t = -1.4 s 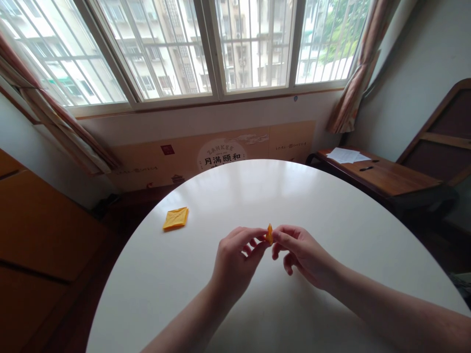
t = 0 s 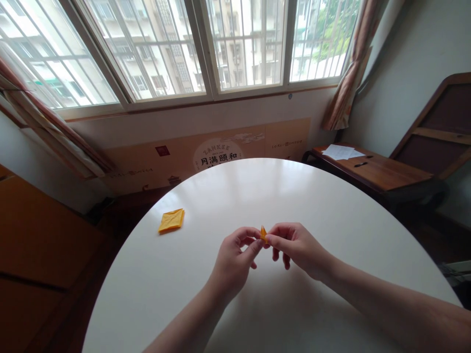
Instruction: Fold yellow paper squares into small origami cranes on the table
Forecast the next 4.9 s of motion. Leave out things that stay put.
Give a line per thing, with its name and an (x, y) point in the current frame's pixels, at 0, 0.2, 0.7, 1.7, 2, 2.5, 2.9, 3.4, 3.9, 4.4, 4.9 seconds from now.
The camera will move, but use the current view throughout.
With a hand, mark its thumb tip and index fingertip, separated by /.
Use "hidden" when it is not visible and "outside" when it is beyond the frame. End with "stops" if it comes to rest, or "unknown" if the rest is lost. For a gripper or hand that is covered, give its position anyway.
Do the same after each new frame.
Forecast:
left hand: (267, 240)/(265, 243) (267, 240)/(265, 245) (263, 239)/(261, 241) (261, 236)/(263, 243) (264, 238)/(265, 244) (266, 241)/(264, 246) (264, 239)/(263, 245) (260, 236)/(260, 237) (260, 240)/(262, 242) (256, 235)/(258, 235) (258, 234)/(259, 238)
right hand: (263, 238)/(265, 248) (263, 239)/(265, 250) (262, 240)/(260, 250) (261, 241)/(261, 245) (262, 239)/(262, 244) (261, 241)/(261, 244) (261, 241)/(260, 242) (261, 243)/(258, 242) (261, 242)/(255, 240) stops

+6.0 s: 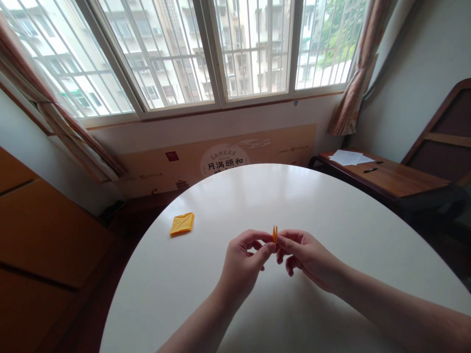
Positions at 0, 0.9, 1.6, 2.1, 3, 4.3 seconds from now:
left hand: (277, 245)/(276, 243) (269, 243)/(279, 244) (268, 248)/(275, 254) (273, 243)/(269, 245) (271, 243)/(275, 240) (272, 245)/(272, 248)
right hand: (275, 239)/(272, 249) (275, 249)/(271, 240) (274, 249)/(272, 248) (274, 245)/(276, 244) (274, 242)/(288, 246) (275, 248)/(286, 246)

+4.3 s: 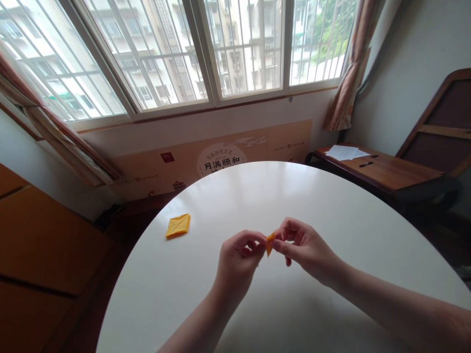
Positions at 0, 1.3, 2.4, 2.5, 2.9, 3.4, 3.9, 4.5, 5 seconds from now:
left hand: (268, 245)/(268, 247) (268, 240)/(270, 247) (271, 243)/(269, 248) (272, 243)/(271, 247) (271, 239)/(270, 245) (273, 239)/(271, 245) (270, 243)/(271, 243) (274, 242)/(275, 238) (271, 242)/(273, 239)
right hand: (270, 247)/(282, 245) (269, 243)/(269, 248) (271, 246)/(272, 251) (271, 246)/(272, 252) (272, 239)/(269, 247) (273, 245)/(270, 243) (268, 248)/(270, 247) (270, 244)/(270, 245) (270, 244)/(275, 241)

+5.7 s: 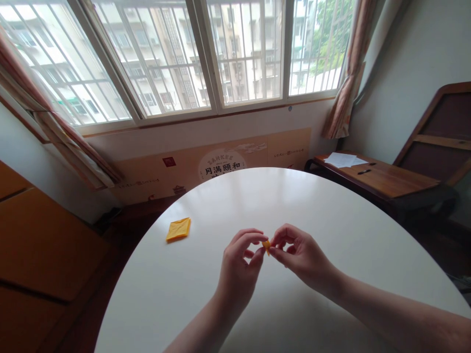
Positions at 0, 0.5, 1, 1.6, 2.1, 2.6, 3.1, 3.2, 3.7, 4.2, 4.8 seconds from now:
left hand: (263, 248)/(269, 243) (266, 249)/(272, 247) (265, 247)/(271, 250) (268, 246)/(262, 239) (275, 246)/(273, 245) (271, 245)/(271, 251) (270, 243)/(270, 251) (270, 243)/(270, 252) (274, 247)/(273, 250) (272, 247)/(272, 250) (269, 244)/(271, 246)
right hand: (268, 248)/(273, 247) (270, 245)/(274, 244) (270, 245)/(275, 240) (270, 244)/(271, 235) (273, 245)/(273, 236) (272, 244)/(272, 235) (269, 245)/(269, 251) (268, 246)/(269, 253) (270, 246)/(269, 253) (270, 249)/(268, 249) (273, 248)/(274, 254)

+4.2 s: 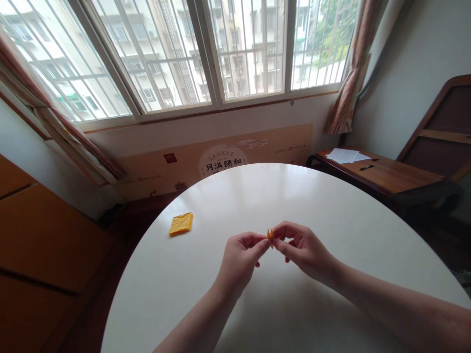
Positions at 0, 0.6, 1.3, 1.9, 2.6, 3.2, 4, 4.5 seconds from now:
partly folded yellow paper crane: (271, 236) (276, 244) (276, 244) (273, 243) (275, 249) (275, 258) (272, 255) (273, 266)
left hand: (273, 240)/(273, 244) (271, 237)/(272, 239) (273, 242)/(274, 249) (269, 246)/(271, 251) (276, 255)/(274, 257) (263, 260)/(263, 262) (271, 259)/(270, 262) (260, 271)/(263, 276)
right hand: (271, 242)/(269, 242) (275, 241)/(275, 247) (272, 250)/(274, 249) (271, 252)/(272, 252) (277, 258)/(278, 260) (283, 263)/(285, 267) (274, 261)/(273, 264) (283, 269)/(281, 274)

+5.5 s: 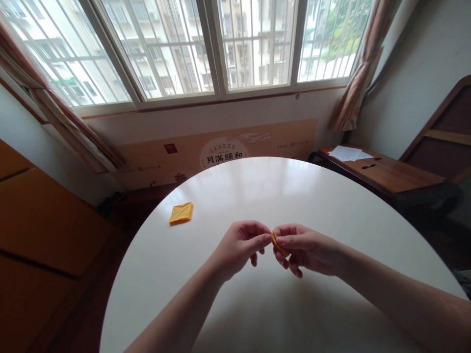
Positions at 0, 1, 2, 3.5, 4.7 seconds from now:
partly folded yellow paper crane: (279, 245) (276, 243) (277, 239) (290, 237) (274, 229)
left hand: (278, 237)/(272, 243) (270, 249)/(271, 245) (272, 242)/(271, 249) (277, 249)/(285, 250) (272, 226)/(270, 235)
right hand: (275, 242)/(275, 248) (274, 247)/(276, 251) (275, 246)/(275, 248) (283, 244)/(286, 248) (274, 233)/(276, 234)

